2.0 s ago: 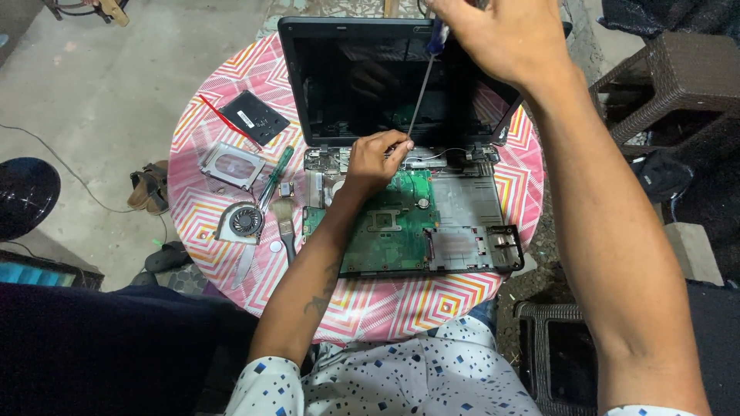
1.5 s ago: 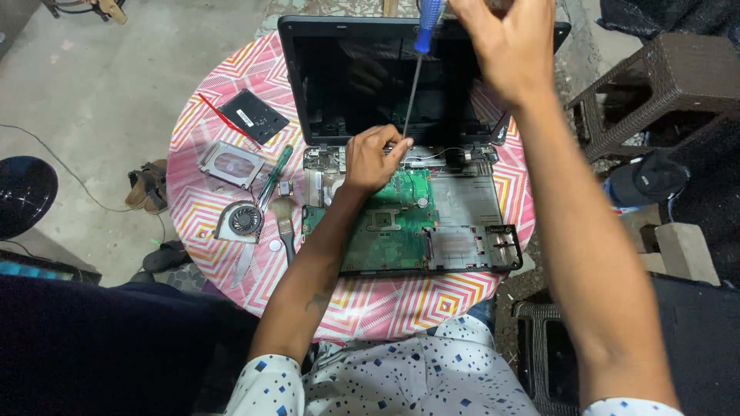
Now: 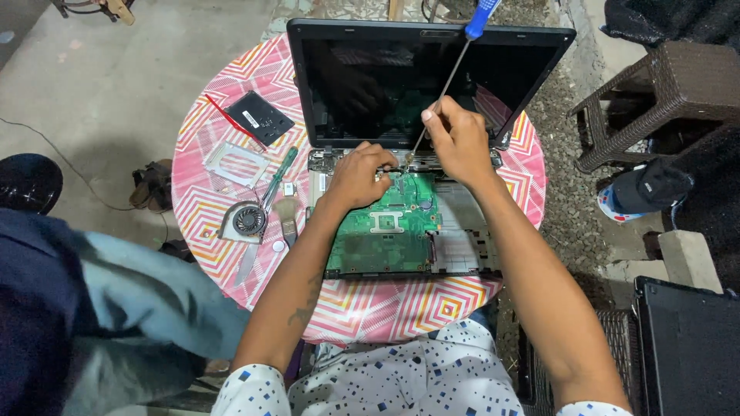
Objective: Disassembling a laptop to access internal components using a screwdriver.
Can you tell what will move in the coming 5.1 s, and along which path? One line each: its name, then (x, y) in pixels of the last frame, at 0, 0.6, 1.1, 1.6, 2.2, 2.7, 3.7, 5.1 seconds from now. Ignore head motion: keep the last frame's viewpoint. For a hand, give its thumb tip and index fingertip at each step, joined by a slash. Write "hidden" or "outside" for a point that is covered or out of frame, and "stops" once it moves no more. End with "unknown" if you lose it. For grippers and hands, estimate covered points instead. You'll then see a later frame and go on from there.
long screwdriver with blue and white handle: (457, 67) (455, 74) (459, 78) (536, 70) (524, 192) (510, 194) stops
left hand: (387, 177)/(393, 169) (395, 177)/(392, 179) (392, 176)/(393, 176) (372, 169)/(367, 170) (267, 123)/(263, 117) (331, 191)/(333, 191) (359, 217)/(343, 215) (357, 212)/(341, 216)
right hand: (427, 112)/(431, 127) (423, 123)/(426, 136) (425, 123)/(425, 134) (469, 129)/(463, 139) (504, 219)/(493, 233) (499, 220)/(491, 235) stops

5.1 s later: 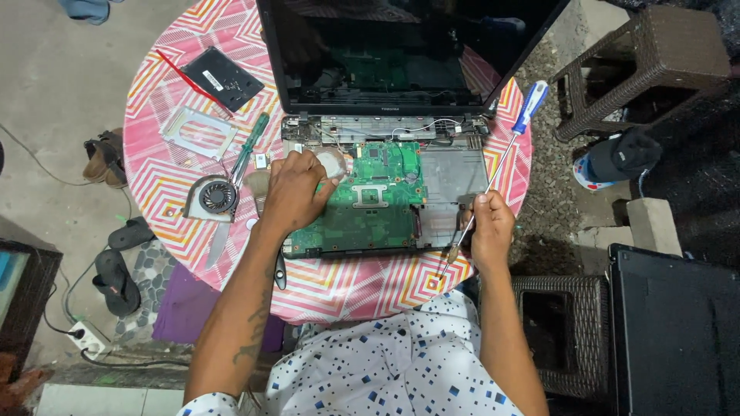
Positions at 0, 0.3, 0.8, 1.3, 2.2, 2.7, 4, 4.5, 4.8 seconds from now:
left hand: (336, 186)/(319, 190) (332, 179)/(318, 190) (333, 182)/(317, 190) (333, 186)/(319, 190) (345, 155)/(342, 157) (316, 129)/(313, 126) (338, 153)/(334, 153) stops

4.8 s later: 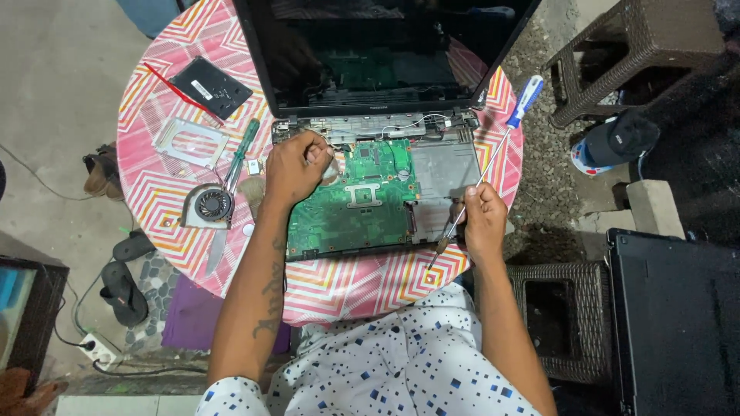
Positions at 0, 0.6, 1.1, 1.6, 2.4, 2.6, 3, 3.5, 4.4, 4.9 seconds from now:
left hand: (326, 153)/(324, 153) (326, 155)/(323, 154) (333, 161)/(326, 165) (336, 191)/(329, 185) (348, 183)/(324, 193) (347, 183)/(323, 192) (348, 186)/(321, 190) (349, 184)/(322, 186) (284, 253)/(274, 255) (337, 266)/(333, 258)

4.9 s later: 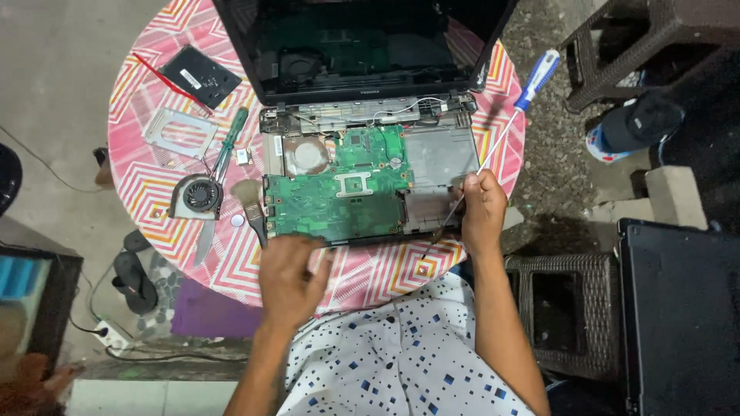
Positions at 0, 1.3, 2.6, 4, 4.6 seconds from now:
long screwdriver with blue and white handle: (497, 143) (475, 74) (432, 92) (449, 89) (459, 104)
left hand: (325, 255)/(321, 247) (400, 181)/(411, 168) (399, 188)/(413, 176) (397, 182)/(392, 183) (400, 181)/(395, 179)
right hand: (472, 173)/(465, 192) (501, 28)/outside (469, 35)/outside (414, 145)/(428, 123) (407, 158)/(407, 154)

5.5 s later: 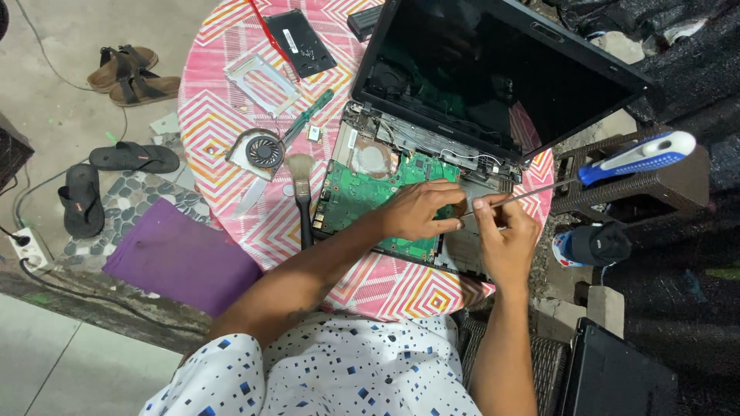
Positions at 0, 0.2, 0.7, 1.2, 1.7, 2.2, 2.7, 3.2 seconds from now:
long screwdriver with blue and white handle: (569, 180) (564, 177) (558, 172) (610, 158) (650, 166) (573, 226) (546, 218) (542, 214)
left hand: (460, 220)/(464, 212) (458, 216)/(466, 210) (458, 217)/(467, 205) (446, 207)/(455, 209) (454, 219)/(458, 218) (441, 157)/(441, 153) (263, 83)/(261, 84) (295, 56)/(300, 63)
right hand: (478, 204)/(479, 207) (476, 204)/(476, 206) (475, 205)/(471, 215) (512, 201)/(505, 216) (534, 194)/(523, 201) (527, 234)/(512, 236) (512, 229)/(502, 237) (501, 229)/(497, 241)

